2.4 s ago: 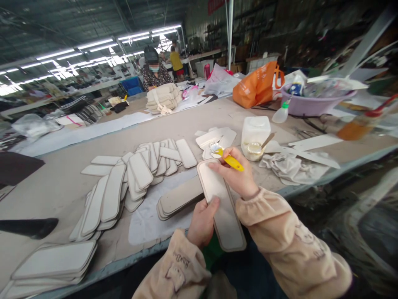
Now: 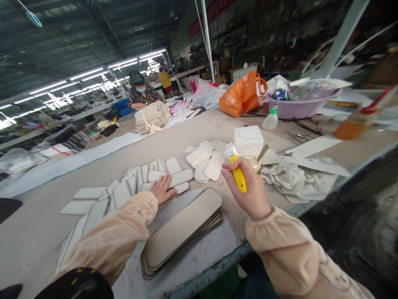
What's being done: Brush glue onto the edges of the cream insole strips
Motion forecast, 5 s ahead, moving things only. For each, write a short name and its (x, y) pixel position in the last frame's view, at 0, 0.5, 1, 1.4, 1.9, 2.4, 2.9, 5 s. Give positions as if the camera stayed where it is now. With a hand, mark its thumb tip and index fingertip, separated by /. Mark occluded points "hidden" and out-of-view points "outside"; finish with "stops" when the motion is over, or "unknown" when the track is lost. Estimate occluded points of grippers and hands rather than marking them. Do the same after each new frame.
yellow glue brush: (237, 170) (243, 178) (180, 226) (170, 235) (214, 202) (161, 263) (211, 208) (243, 181)
left hand: (176, 189)/(171, 177) (170, 236)/(159, 205) (165, 268)/(152, 229) (165, 267)/(145, 227) (162, 268)/(146, 226) (162, 267)/(141, 227) (162, 269)/(143, 226) (160, 271)/(146, 229)
right hand: (225, 173)/(232, 171) (236, 174)/(229, 179) (175, 218)/(178, 235) (168, 227)/(176, 249) (206, 202)/(210, 199) (154, 262)/(155, 270) (204, 206)/(206, 207) (237, 179)/(232, 181)

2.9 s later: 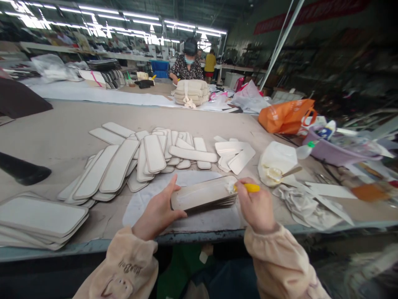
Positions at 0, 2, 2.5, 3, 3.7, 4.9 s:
yellow glue brush: (244, 188) (287, 179) (343, 183) (357, 186) (289, 172) (242, 180)
thin cream insole strip: hidden hidden hidden hidden (239, 171) (206, 191)
left hand: (184, 211)/(177, 175) (181, 212)/(175, 178) (237, 167)/(238, 162) unknown
right hand: (240, 183)/(237, 186) (284, 175)/(275, 176) (348, 179)/(337, 178) (358, 181)/(346, 180) (276, 171)/(281, 169) (233, 185)/(237, 179)

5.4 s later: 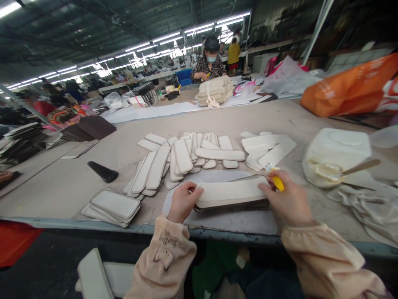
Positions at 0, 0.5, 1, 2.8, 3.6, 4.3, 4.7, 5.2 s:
yellow glue brush: (275, 179) (284, 176) (281, 178) (276, 175) (277, 179) (273, 176) (268, 177) (263, 179)
beige backing piece: (231, 201) (220, 194) (216, 182) (217, 176) (228, 179) (215, 179) (210, 178) (209, 180)
thin cream insole strip: (231, 190) (221, 183) (217, 166) (216, 174) (228, 178) (215, 178) (210, 177) (209, 178)
left hand: (201, 188)/(198, 191) (191, 175)/(188, 174) (182, 168)/(181, 166) (193, 173)/(194, 164) (187, 173)/(187, 167) (180, 173)/(185, 163) (196, 173)/(196, 166) (193, 173)/(194, 166)
right hand: (261, 183)/(268, 176) (267, 180)/(278, 175) (265, 182)/(280, 177) (263, 175)/(277, 179) (256, 178)/(274, 177) (253, 181)/(271, 177) (252, 179)/(267, 179) (250, 181)/(263, 180)

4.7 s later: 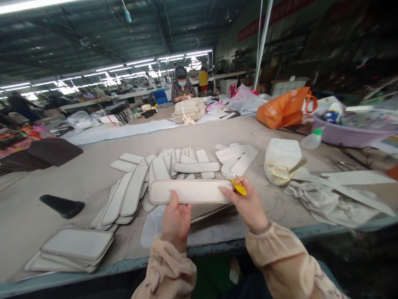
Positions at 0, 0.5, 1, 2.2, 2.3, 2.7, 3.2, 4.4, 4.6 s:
yellow glue brush: (236, 184) (233, 187) hidden (242, 185) (242, 184) (231, 192) (241, 188) (350, 170) (337, 176)
beige backing piece: (190, 193) (190, 194) (207, 191) (204, 194) (204, 194) (193, 200) (204, 194) (190, 163) (190, 163)
thin cream insole strip: (190, 191) (190, 192) (207, 189) (204, 193) (204, 193) (193, 198) (204, 192) (190, 162) (190, 162)
left hand: (175, 190)/(175, 182) (172, 190)/(173, 183) (164, 191)/(165, 186) (160, 192)/(162, 185) (159, 193)/(162, 186) (198, 197)/(195, 190) (161, 192)/(161, 188) (201, 185)/(194, 174) (192, 225)/(190, 194)

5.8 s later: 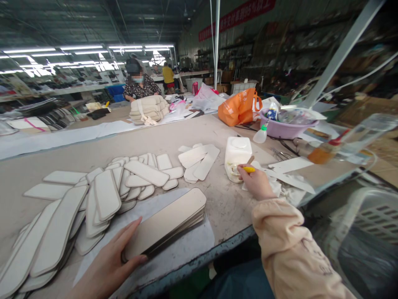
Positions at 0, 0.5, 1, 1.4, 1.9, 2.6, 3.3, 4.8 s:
yellow glue brush: (246, 169) (257, 170) (204, 192) (151, 225) (186, 199) (164, 219) (199, 196) (259, 166)
left hand: (143, 250)/(142, 217) (139, 253)/(139, 221) (133, 265)/(128, 216) (133, 268)/(121, 214) (133, 264)/(122, 213) stops
right hand: (240, 168)/(238, 167) (253, 165)/(252, 180) (207, 184)/(203, 189) (146, 219)/(148, 224) (181, 194)/(182, 200) (161, 210)/(162, 217) (194, 192)/(198, 202) (278, 160)/(266, 165)

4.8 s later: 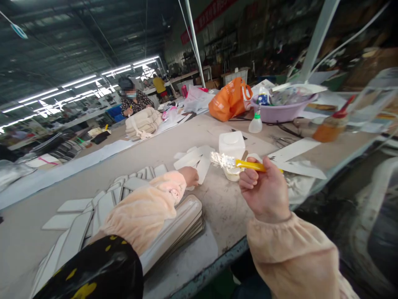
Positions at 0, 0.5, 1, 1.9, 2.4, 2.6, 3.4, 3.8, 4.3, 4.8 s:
yellow glue brush: (246, 164) (240, 166) (220, 178) (195, 193) (195, 192) (197, 191) (198, 189) (177, 211) (201, 191) (200, 190)
thin cream insole strip: hidden (174, 165) (156, 235) (165, 235) (163, 239) (162, 238) (162, 239) (159, 242) (163, 238) (164, 237)
right hand: (265, 154)/(253, 161) (240, 167)/(237, 159) unknown

